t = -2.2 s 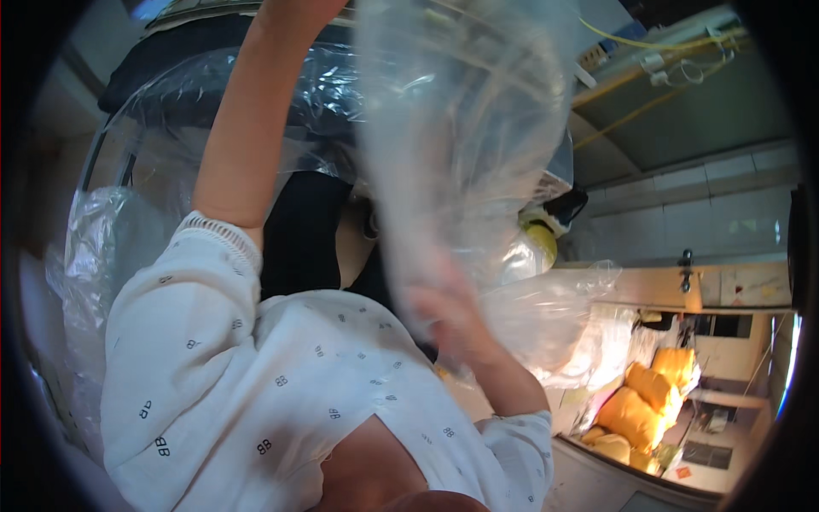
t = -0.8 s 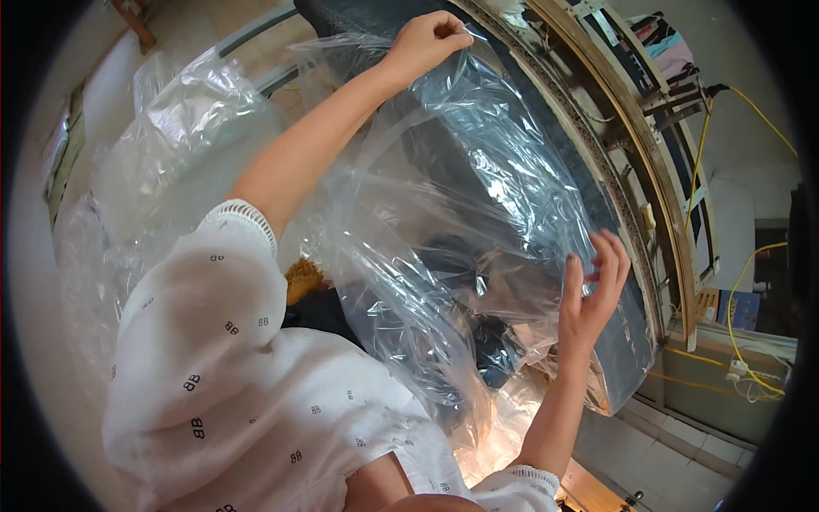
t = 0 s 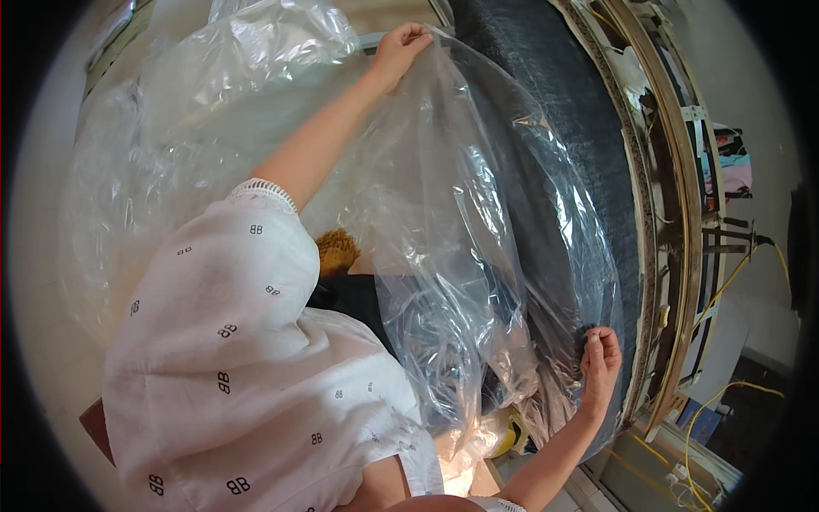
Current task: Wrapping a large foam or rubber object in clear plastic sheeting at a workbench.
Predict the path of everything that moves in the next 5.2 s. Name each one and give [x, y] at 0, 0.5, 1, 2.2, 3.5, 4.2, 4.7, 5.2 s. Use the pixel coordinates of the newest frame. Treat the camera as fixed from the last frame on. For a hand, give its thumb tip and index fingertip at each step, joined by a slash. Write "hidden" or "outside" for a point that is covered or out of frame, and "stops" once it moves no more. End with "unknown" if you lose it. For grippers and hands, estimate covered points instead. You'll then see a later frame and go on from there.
large clear plastic sheet: [480, 243] [514, 323] [517, 312] [524, 257] [501, 357] [453, 323] [492, 319] [513, 332]
left hand: [428, 37]/[426, 33] outside outside [569, 23]/[570, 20] outside outside outside outside
right hand: [595, 334]/[591, 337] [581, 433]/[584, 437] [597, 431]/[605, 428] [572, 236]/[534, 256] [530, 491]/[538, 486] [416, 451]/[412, 447] [516, 428]/[515, 423] [603, 430]/[600, 428]

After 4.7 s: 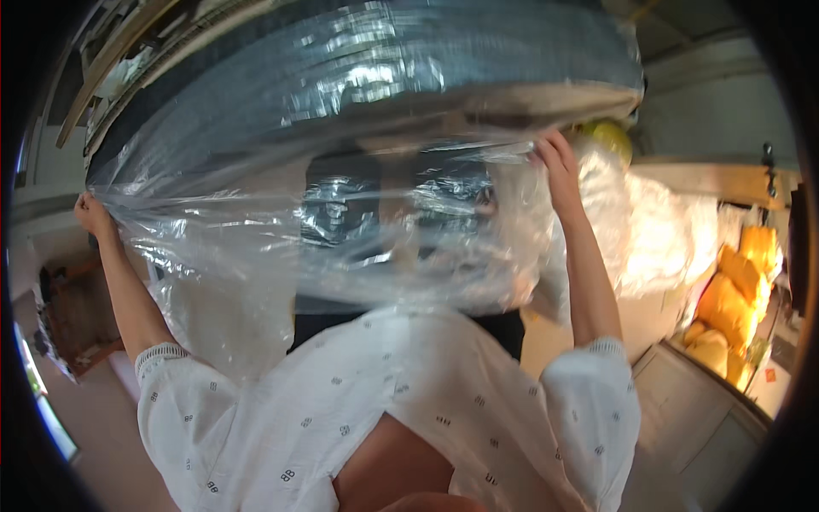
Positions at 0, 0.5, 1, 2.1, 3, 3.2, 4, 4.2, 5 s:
large clear plastic sheet: [358, 173] [368, 150] [355, 155] [317, 137] [336, 125] [334, 126] [376, 139] [382, 157] [436, 146]
left hand: [85, 193]/[84, 195] [86, 195]/[86, 198] [79, 210]/[78, 211] [111, 137]/[112, 138] [98, 136]/[105, 132] [91, 146]/[96, 143] [233, 49]/[225, 45] [290, 41]/[281, 36] [285, 24]/[272, 26]
right hand: [541, 140]/[536, 138] [557, 6]/[556, 10] [533, 13]/[538, 16] outside outside outside [582, 78]/[579, 55] [593, 50]/[590, 45] [676, 105]/[675, 115]

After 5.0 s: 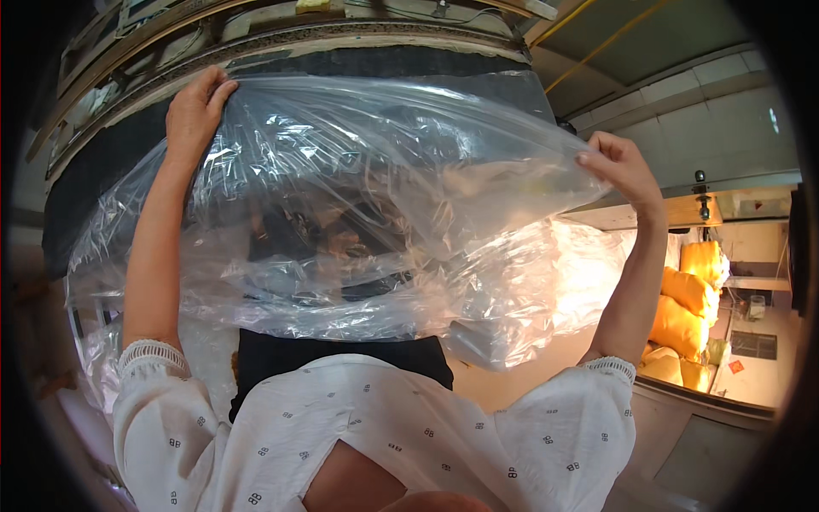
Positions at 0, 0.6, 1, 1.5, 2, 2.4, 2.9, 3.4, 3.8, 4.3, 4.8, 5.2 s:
large clear plastic sheet: [352, 211] [363, 202] [353, 205] [365, 208] [372, 198] [360, 199] [344, 228] [283, 204] [294, 179] [289, 176] [280, 198] [271, 202]
left hand: [233, 83]/[221, 83] [144, 167]/[140, 169] [144, 170]/[140, 170] [137, 171]/[134, 168] [133, 177]/[131, 171] [132, 175]/[131, 168] [100, 317]/[95, 307] [81, 168]/[82, 167] [96, 116]/[95, 119] [84, 136]/[87, 141] [68, 176]/[72, 168] [251, 76]/[244, 67]
right hand: [586, 154]/[586, 162] [564, 83]/[576, 74] [546, 100]/[549, 88] [540, 110]/[545, 110] [575, 86]/[582, 83] [523, 103]/[529, 85] [500, 84]/[504, 82] [483, 39]/[486, 42] [485, 34]/[491, 38] [497, 31]/[511, 42] [479, 66]/[484, 66] [481, 107]/[484, 74]

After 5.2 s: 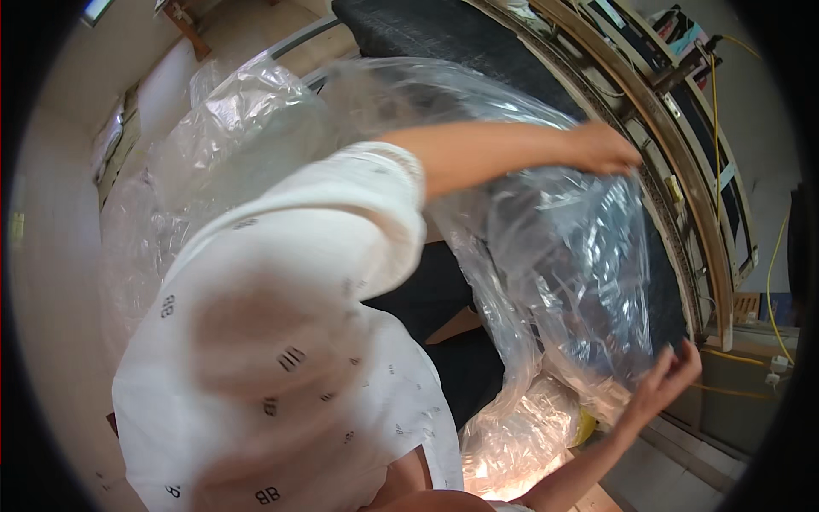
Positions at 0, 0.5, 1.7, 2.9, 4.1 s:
large clear plastic sheet: [544, 237] [522, 204] [580, 316] [559, 364] [559, 335]
left hand: [624, 177]/[628, 167] [412, 188]/[411, 175] [465, 384]/[504, 391] [506, 365]/[523, 356] [516, 296]/[537, 287]
right hand: [669, 352]/[687, 341] [639, 316]/[658, 296] [707, 421]/[707, 404] [500, 379]/[510, 361] [560, 347]/[586, 334]

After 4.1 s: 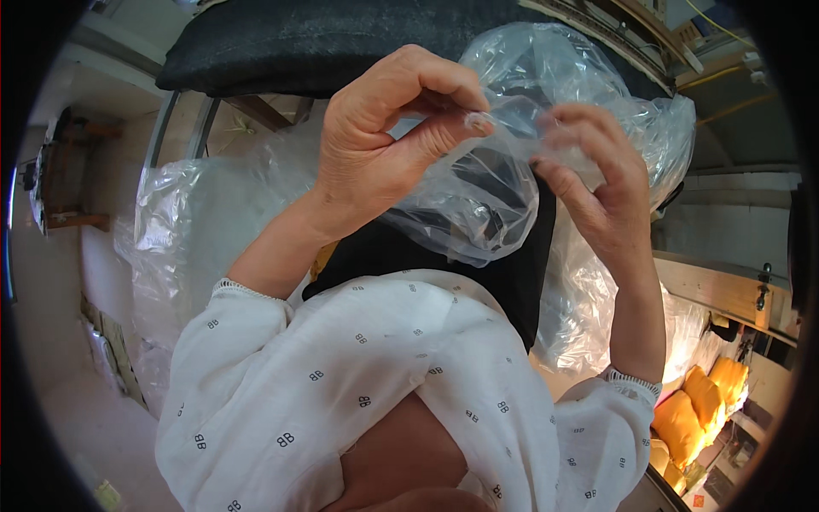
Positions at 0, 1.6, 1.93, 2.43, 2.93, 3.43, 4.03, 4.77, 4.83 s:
large clear plastic sheet: [544, 141] [493, 134] [479, 130] [433, 154] [427, 156] [442, 185] [455, 157] [476, 179] [488, 170]
small dark snips: hidden outside outside outside outside [653, 80] stops
left hand: [474, 139]/[482, 113] [167, 59]/[161, 63] [181, 40]/[174, 44] [190, 33]/[184, 38] [194, 33]/[187, 35] [183, 39]/[177, 42] stops
right hand: [556, 153]/[568, 124] [687, 149]/[690, 132] [677, 125]/[685, 124] [533, 8]/[535, 7] [521, 1]/outside [665, 96]/[668, 96] [634, 153]/[642, 147] [651, 271]/[657, 271] [687, 253]/[691, 252]

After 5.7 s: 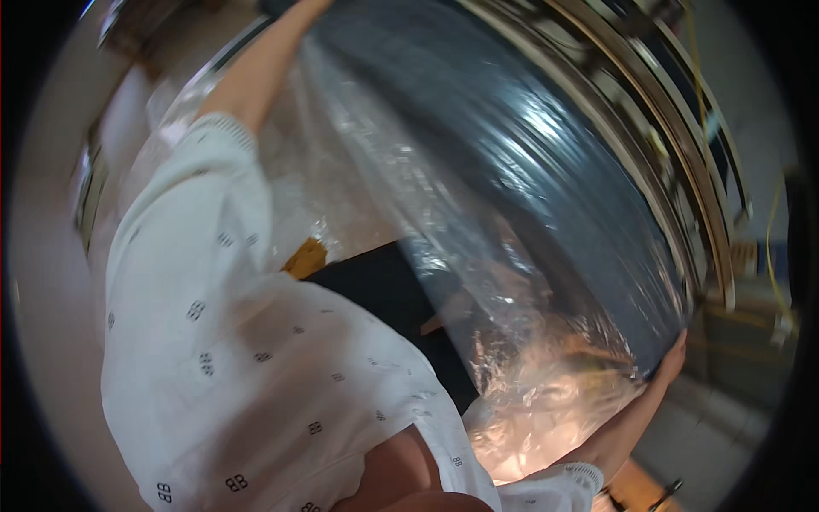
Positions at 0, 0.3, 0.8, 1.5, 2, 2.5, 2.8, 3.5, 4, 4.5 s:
large clear plastic sheet: [493, 224] [450, 191] [446, 162] [471, 229] [500, 335] [484, 266] [497, 268] [473, 268] [454, 250] [450, 250]
right hand: [679, 306]/[680, 308] [597, 204]/[590, 195] [321, 180]/[334, 158] [610, 441]/[608, 433] outside [646, 360]/[670, 355] [660, 337]/[678, 340] [620, 351]/[627, 354] [617, 346]/[610, 347] [631, 330]/[627, 332]

